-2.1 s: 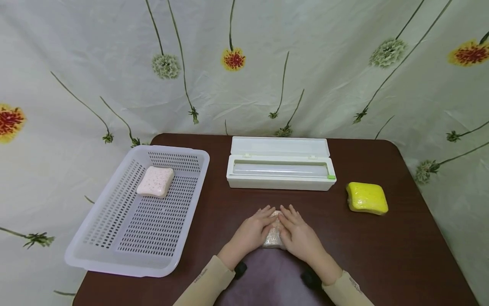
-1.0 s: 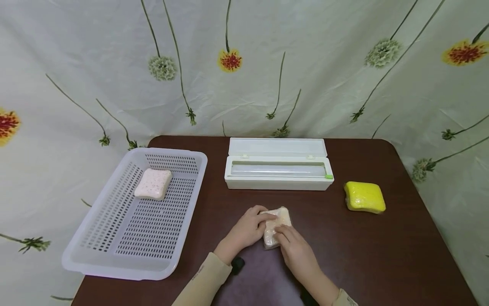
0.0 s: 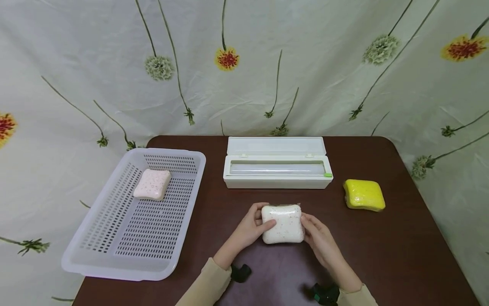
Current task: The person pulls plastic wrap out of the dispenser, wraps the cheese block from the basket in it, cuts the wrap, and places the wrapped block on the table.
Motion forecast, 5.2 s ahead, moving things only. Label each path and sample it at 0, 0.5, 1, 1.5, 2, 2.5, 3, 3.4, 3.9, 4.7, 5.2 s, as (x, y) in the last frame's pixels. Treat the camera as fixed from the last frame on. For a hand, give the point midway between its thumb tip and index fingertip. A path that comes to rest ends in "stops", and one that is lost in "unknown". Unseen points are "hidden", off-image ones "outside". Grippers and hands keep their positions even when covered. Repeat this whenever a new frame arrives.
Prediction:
white speckled cheese block: (282, 224) (287, 223) (300, 220) (358, 220) (372, 225) (371, 220) stops
left hand: (264, 212) (266, 212) (263, 209) (253, 210) (249, 209) (249, 210) (242, 200) (240, 190) (241, 182) (228, 169) (230, 169)
right hand: (288, 215) (284, 221) (299, 220) (357, 223) (371, 223) (367, 220) (367, 214) (315, 198) (288, 187) (306, 175) (307, 176)

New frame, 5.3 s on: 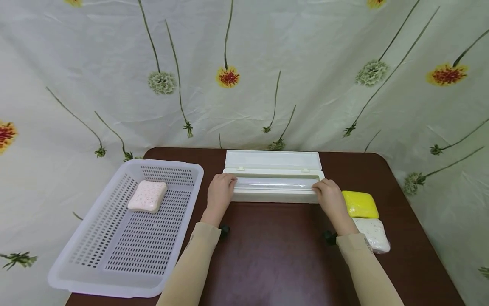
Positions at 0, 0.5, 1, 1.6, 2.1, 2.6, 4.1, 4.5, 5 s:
clear plastic wrap sheet: (275, 185) (274, 182) (275, 181) (274, 181) (274, 180) (274, 179) (279, 153) (280, 145) (282, 144)
left hand: (226, 180) (225, 177) (226, 175) (226, 175) (226, 175) (225, 172) (217, 130) (212, 120) (207, 119)
right hand: (303, 188) (304, 181) (305, 181) (302, 180) (305, 178) (304, 173) (324, 130) (334, 119) (347, 117)

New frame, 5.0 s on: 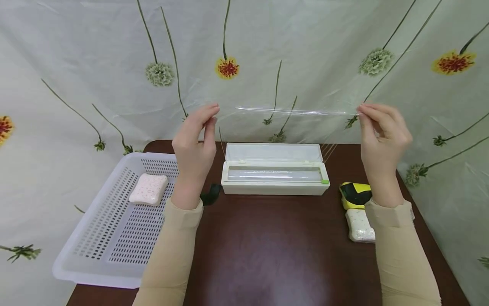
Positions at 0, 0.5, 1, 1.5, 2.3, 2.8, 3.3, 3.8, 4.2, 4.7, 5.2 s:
clear plastic wrap sheet: (283, 137) (280, 169) (280, 213) (278, 230) (276, 236) stops
left hand: (206, 112) (200, 151) (201, 229) (207, 270) (223, 291) (222, 287) (223, 281) (219, 267) (209, 255) (158, 206) (139, 184)
right hand: (350, 109) (353, 167) (348, 254) (332, 281) (313, 288) (311, 283) (310, 278) stops

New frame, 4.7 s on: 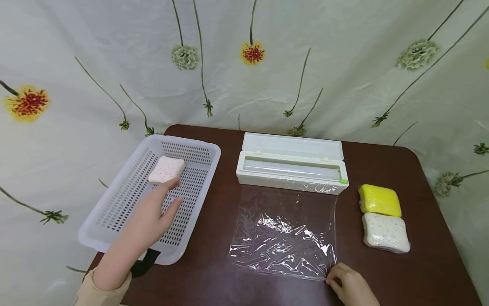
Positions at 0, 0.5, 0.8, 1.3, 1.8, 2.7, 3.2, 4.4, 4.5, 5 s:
pink speckled cheese block: (167, 171) (168, 171) (169, 171) (170, 170) (170, 170) (186, 160) (259, 198) (288, 234) stops
left hand: (172, 189) (156, 166) (156, 167) (159, 174) (159, 174) (172, 162) (244, 198) (274, 234) stops

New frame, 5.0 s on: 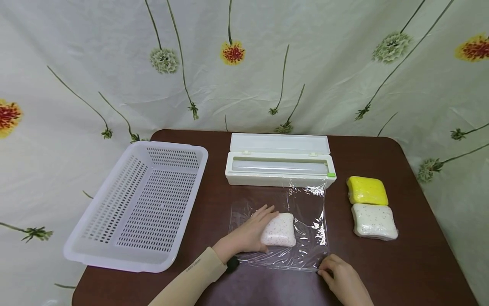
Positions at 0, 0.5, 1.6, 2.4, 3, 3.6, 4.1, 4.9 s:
clear plastic wrap sheet: (278, 226) (278, 226) (278, 224) (277, 216) stops
left hand: (264, 231) (243, 244) (223, 257) (226, 231) (224, 228) (224, 228) (215, 226) (236, 240)
right hand: (309, 272) (309, 272) (311, 272) (316, 239) (307, 235) (307, 236) (319, 232) (299, 244)

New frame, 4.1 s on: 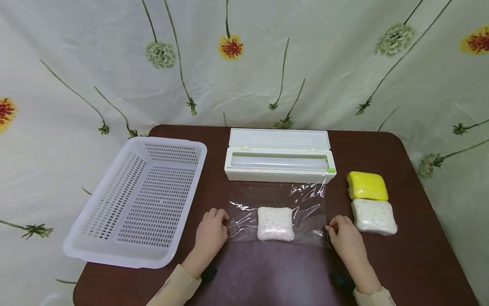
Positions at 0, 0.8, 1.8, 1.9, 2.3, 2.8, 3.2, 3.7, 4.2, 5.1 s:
pink speckled cheese block: (275, 224) (275, 224) (275, 224) (275, 222) (276, 212) (278, 196) (276, 189) stops
clear plastic wrap sheet: (277, 213) (277, 212) (277, 212) (277, 210) (277, 204) (278, 195) (278, 189) (277, 187) (278, 187) (285, 189)
left hand: (215, 223) (236, 236) (225, 230) (222, 229) (221, 214) (225, 190) (230, 178) (232, 176) (225, 170) (223, 169)
right hand: (318, 228) (298, 240) (304, 239) (305, 237) (308, 219) (310, 195) (308, 184) (307, 179) (313, 172) (314, 170)

